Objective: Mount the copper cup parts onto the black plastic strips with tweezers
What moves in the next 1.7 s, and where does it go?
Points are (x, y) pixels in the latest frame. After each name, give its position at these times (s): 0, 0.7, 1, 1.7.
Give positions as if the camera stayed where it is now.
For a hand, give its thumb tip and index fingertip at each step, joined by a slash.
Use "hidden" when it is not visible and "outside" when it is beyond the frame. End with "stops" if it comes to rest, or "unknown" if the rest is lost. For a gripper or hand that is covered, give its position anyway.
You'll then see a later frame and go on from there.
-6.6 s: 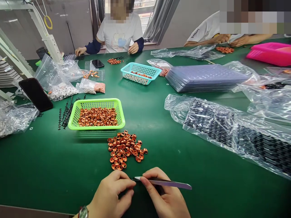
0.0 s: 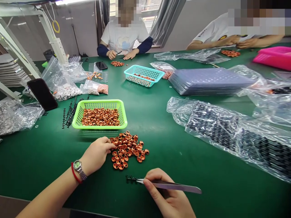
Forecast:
metal tweezers: (170, 186) (166, 185) (164, 184) (163, 184)
black plastic strip: (139, 180) (139, 180) (150, 180) (151, 179)
left hand: (108, 150)/(117, 150) (111, 154)/(113, 156) (135, 196)/(137, 200) (135, 195)/(136, 194)
right hand: (145, 178)/(147, 186) (142, 176)/(144, 185) stops

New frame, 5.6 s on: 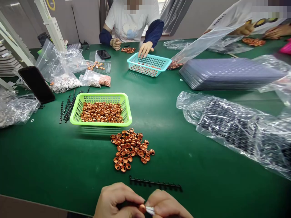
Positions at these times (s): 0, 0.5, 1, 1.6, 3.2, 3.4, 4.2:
metal tweezers: hidden hidden hidden (184, 192) hidden hidden (174, 199)
copper cup part: (142, 208) (135, 200) (123, 167) hidden hidden hidden hidden
left hand: (152, 216)/(148, 205) (135, 204)/(141, 197) (117, 164)/(123, 164) (113, 144)/(118, 149) (61, 121)/(59, 123) (65, 124)/(63, 126) (134, 203)/(140, 190)

